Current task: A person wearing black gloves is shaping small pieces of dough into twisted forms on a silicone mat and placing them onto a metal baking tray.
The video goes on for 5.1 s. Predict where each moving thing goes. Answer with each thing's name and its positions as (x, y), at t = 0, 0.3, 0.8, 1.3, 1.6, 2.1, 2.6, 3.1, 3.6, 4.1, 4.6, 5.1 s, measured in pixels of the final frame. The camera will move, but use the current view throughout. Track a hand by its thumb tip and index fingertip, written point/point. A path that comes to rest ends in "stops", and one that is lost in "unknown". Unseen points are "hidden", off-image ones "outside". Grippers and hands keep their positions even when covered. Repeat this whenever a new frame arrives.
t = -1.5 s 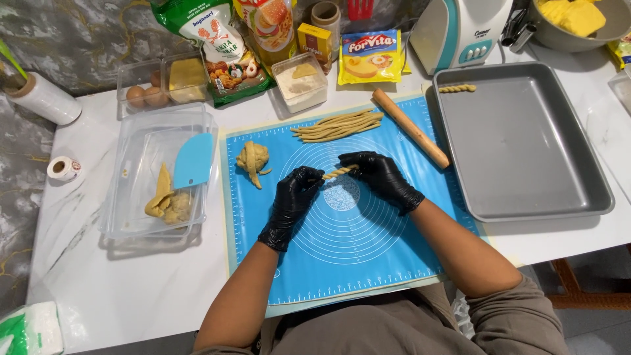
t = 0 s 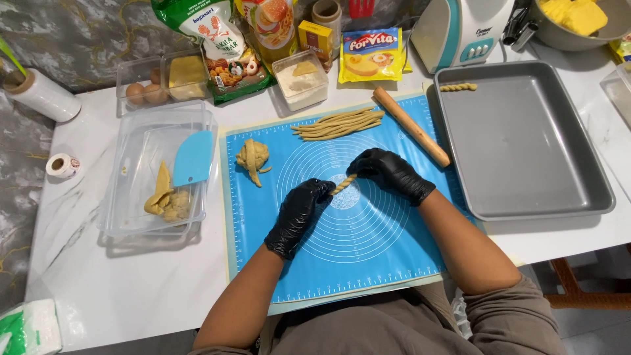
twisted dough stick: (343, 184) (345, 186) (342, 187) (339, 190) (339, 190) (339, 190) (339, 190) (339, 190) (339, 190) (339, 190) (345, 181) (372, 139)
blue plastic dough scraper: (194, 159) (194, 159) (194, 159) (190, 142) (245, 129) (330, 166) (333, 172) (329, 180) (334, 165) (317, 172) (287, 158) (290, 161)
left hand: (333, 193)/(334, 187) (339, 200)/(339, 195) (283, 162)/(279, 141) (201, 168)/(184, 146) (241, 152)/(232, 142) (320, 172)/(311, 155) (327, 184)/(313, 166) (342, 200)/(332, 198) (300, 188)/(292, 185) (308, 166)/(298, 154) (277, 147)/(264, 141) (285, 148)/(274, 143)
right hand: (356, 178)/(350, 172) (353, 173)/(348, 166) (354, 172)/(346, 167) (363, 159)/(350, 150) (341, 168)/(329, 156) (340, 170)/(362, 121) (345, 182)/(342, 162) (345, 189)/(332, 166) (346, 176)/(348, 143) (345, 159)/(337, 140) (351, 178)/(350, 168) (375, 136)/(371, 115)

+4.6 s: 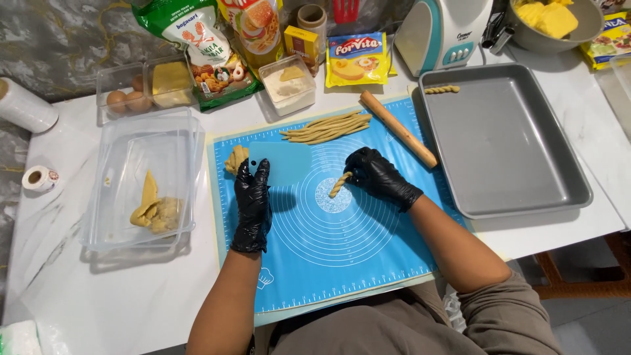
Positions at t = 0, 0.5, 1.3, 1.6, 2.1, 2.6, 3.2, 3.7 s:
twisted dough stick: (339, 184) (367, 142) (439, 95) (442, 97) stops
blue plastic dough scraper: (280, 164) (283, 166) (301, 179) (302, 179) (322, 175) (367, 131) (347, 99) (296, 79)
left hand: (269, 152)/(256, 146) (278, 153)/(265, 149) (297, 167)/(287, 155) (292, 165)/(284, 151) (301, 173)/(299, 159) (295, 170)/(297, 153) (290, 169)/(291, 151) (283, 172)/(280, 152)
right hand: (344, 181)/(342, 171) (368, 139)/(363, 118) (443, 92)/(445, 85) (452, 92)/(454, 87) (351, 153)/(345, 134) (377, 143)/(381, 111) (356, 115)/(369, 86) (318, 84)/(329, 63)

